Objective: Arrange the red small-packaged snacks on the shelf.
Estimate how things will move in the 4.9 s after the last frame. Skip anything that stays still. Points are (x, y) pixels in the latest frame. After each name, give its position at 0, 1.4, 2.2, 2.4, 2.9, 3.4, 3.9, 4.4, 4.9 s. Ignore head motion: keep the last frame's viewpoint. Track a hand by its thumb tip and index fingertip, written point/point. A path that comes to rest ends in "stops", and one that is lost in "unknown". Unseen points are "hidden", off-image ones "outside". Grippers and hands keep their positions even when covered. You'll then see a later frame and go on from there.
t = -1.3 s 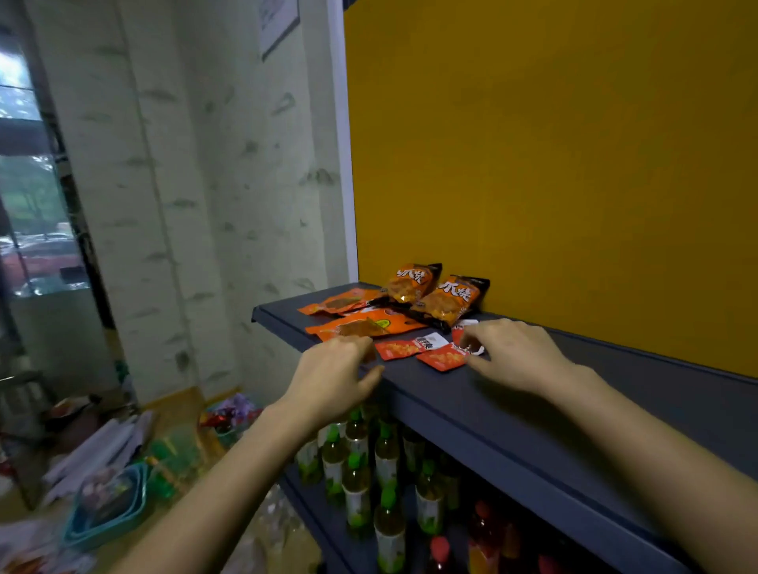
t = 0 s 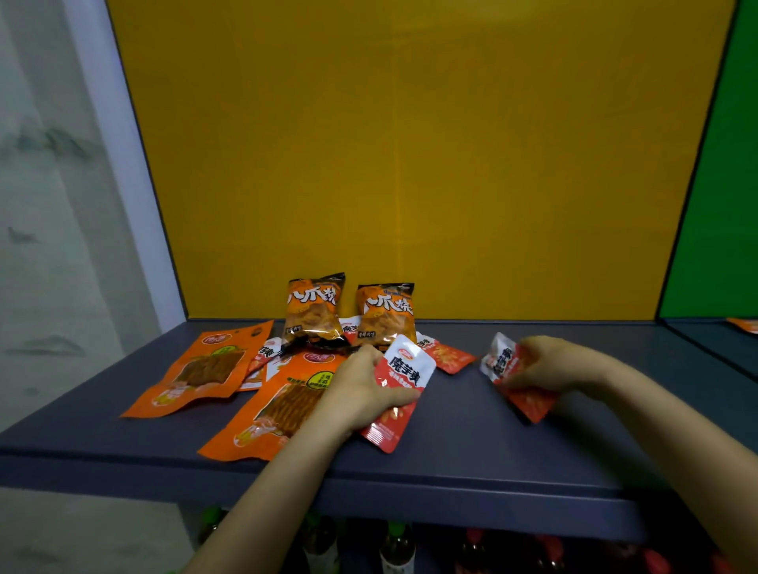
small red-and-white snack packet: (399, 392) (425, 370) outside outside outside outside outside outside outside
small red-and-white snack packet: (514, 376) (496, 373) outside outside outside hidden hidden hidden outside
small red-and-white snack packet: (523, 380) (536, 377) outside outside outside outside outside outside outside
left hand: (421, 390)/(395, 368) (448, 359)/(440, 340) outside outside outside outside outside outside outside
right hand: (497, 380)/(511, 375) (510, 368)/(511, 364) outside outside outside outside outside outside outside

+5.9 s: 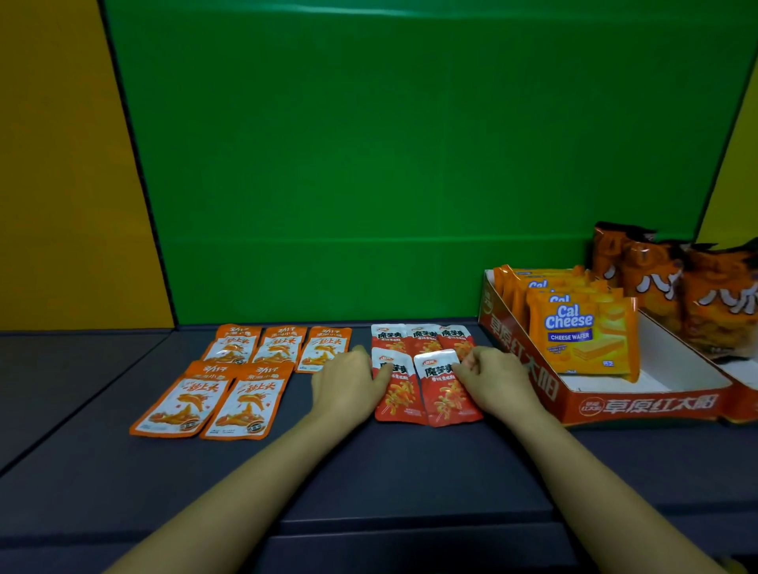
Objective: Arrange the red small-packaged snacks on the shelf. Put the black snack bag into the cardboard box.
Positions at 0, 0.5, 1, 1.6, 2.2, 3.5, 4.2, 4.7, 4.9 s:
left hand: (390, 352)/(366, 362) (388, 357)/(362, 362) (252, 382)/(242, 391) outside outside outside outside outside outside/(83, 531)
right hand: (454, 360)/(464, 375) (451, 359)/(464, 366) (313, 371)/(303, 362) outside outside outside outside outside unknown

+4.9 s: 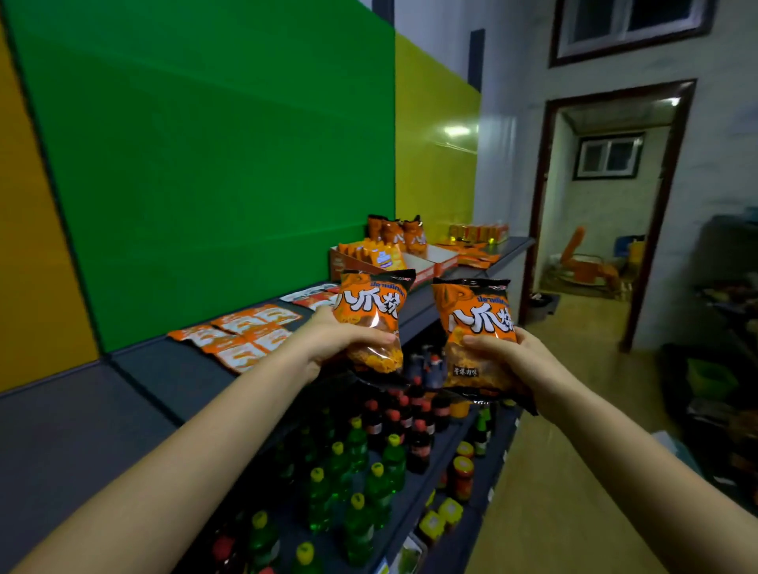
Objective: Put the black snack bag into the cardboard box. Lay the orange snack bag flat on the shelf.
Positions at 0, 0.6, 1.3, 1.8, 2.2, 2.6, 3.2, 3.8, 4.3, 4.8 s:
black-and-orange snack bag: (373, 324) (472, 269) (454, 236) (420, 227) (416, 238) (412, 243) (413, 243) (412, 242) (412, 242) hidden
black-and-orange snack bag: (478, 338) (527, 279) (486, 241) (441, 218) (426, 224) (414, 244) (405, 249) (397, 253) (397, 253) hidden
left hand: (397, 337)/(365, 315) (497, 265)/(460, 263) (472, 235)/(438, 232) (435, 230)/(406, 225) (427, 244)/(402, 231) (424, 248)/(399, 238) (423, 250)/(399, 236) (429, 237)/(412, 231) (455, 265)/(446, 271) (504, 355)/(494, 380)
right hand: (461, 340)/(470, 329) (517, 276)/(520, 275) (492, 234)/(486, 233) (452, 216)/(454, 210) (439, 221)/(439, 213) (436, 237)/(430, 226) (430, 242)/(422, 221) (438, 227)/(432, 203) (450, 253)/(433, 240) (467, 339)/(443, 322)

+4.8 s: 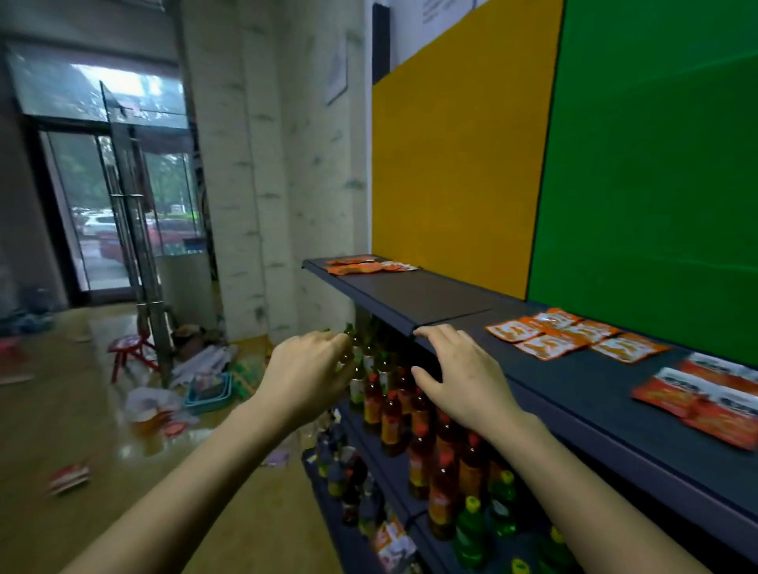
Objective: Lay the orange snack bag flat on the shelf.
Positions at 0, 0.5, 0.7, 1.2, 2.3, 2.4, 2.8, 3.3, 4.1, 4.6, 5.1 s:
flat orange snack bag: (353, 259) (353, 259) (353, 259) (353, 259) (347, 257) (352, 260) (355, 264) (350, 259) (372, 277) (387, 346) (625, 557)
flat orange snack bag: (361, 267) (361, 267) (361, 267) (361, 267) (355, 271) (358, 269) (361, 264) (357, 261) (345, 294) (313, 373) outside
left hand: (362, 353)/(349, 349) (324, 307)/(317, 302) (323, 286)/(318, 280) (308, 271)/(307, 268) (341, 252)/(340, 252) (346, 256)/(344, 255) (352, 260)/(354, 249) (348, 253)/(349, 253) (368, 260)/(371, 259) (384, 312)/(387, 314) (601, 456)/(620, 475)
right hand: (409, 358)/(408, 321) (348, 301)/(351, 288) (342, 279)/(346, 269) (340, 267)/(350, 267) (362, 264)/(367, 269) (364, 262)/(367, 265) (364, 257)/(368, 260) (359, 255)/(363, 258) (334, 291)/(340, 294) (290, 378)/(294, 369) outside

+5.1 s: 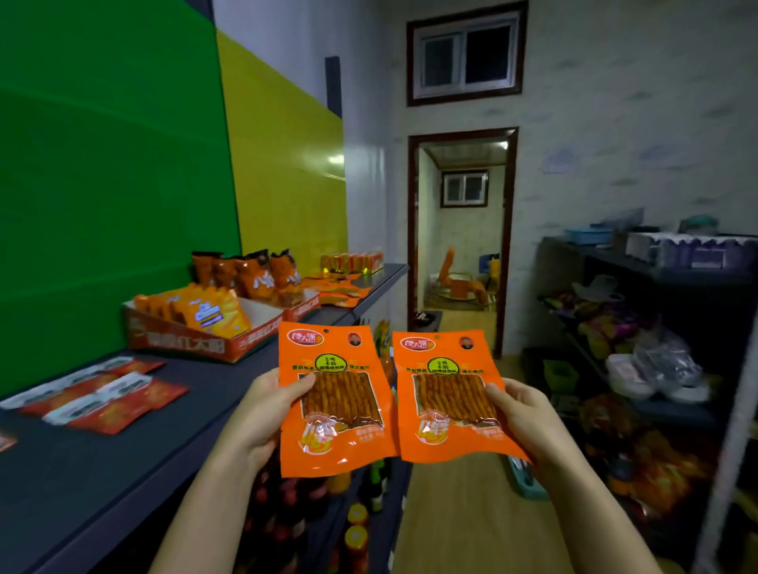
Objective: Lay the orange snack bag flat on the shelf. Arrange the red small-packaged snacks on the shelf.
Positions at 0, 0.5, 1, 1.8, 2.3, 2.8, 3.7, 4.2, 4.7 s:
flat orange snack bag: (336, 399) (400, 323) (408, 285) (377, 268) (368, 271) (369, 274) (382, 267) hidden hidden
flat orange snack bag: (454, 396) (466, 320) (450, 289) (393, 267) (370, 273) (368, 276) hidden hidden hidden
left hand: (317, 372)/(325, 368) (389, 306)/(392, 304) (400, 274)/(401, 271) (362, 269)/(358, 268) (351, 276)/(344, 278) (348, 280)/(335, 277) (381, 312)/(388, 311) (423, 360)/(434, 364) (416, 474)/(415, 512)
right hand: (486, 380)/(472, 388) (483, 313)/(475, 317) (459, 282)/(453, 285) (394, 260)/(390, 262) (369, 266)/(365, 270) (367, 270)/(368, 274) (386, 283)/(376, 282) (400, 327)/(387, 329) (387, 441)/(366, 457)

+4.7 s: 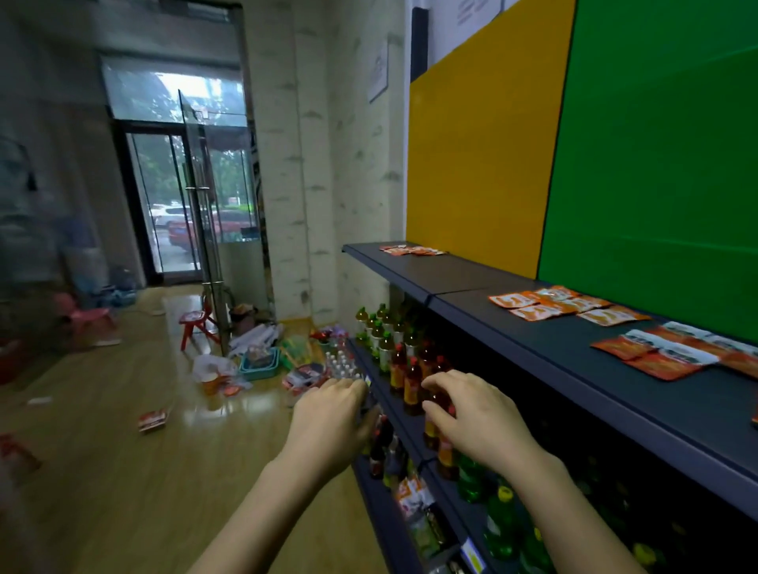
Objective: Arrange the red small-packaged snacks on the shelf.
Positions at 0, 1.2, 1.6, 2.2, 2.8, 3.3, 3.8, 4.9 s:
small red-and-white snack packet: hidden (388, 243) (388, 243) (398, 246) (394, 248) (389, 241) (390, 247) (400, 256)
pair of small red-and-white snack packets: hidden (426, 250) (426, 250) (426, 252) (430, 246) (406, 245) (407, 251) (395, 264)
left hand: (385, 395)/(372, 385) (348, 249)/(347, 248) (373, 240)/(374, 238) (395, 246)/(399, 243) (393, 246)/(400, 241) (394, 237)/(392, 238) (394, 240)/(393, 241) (404, 246)/(407, 246)
right hand: (420, 390)/(415, 366) (384, 248)/(387, 249) (417, 248)/(425, 253) (415, 246)/(433, 250) (421, 247)/(427, 247) (400, 242)/(402, 245) (395, 248)/(413, 247) (394, 257)/(398, 259)

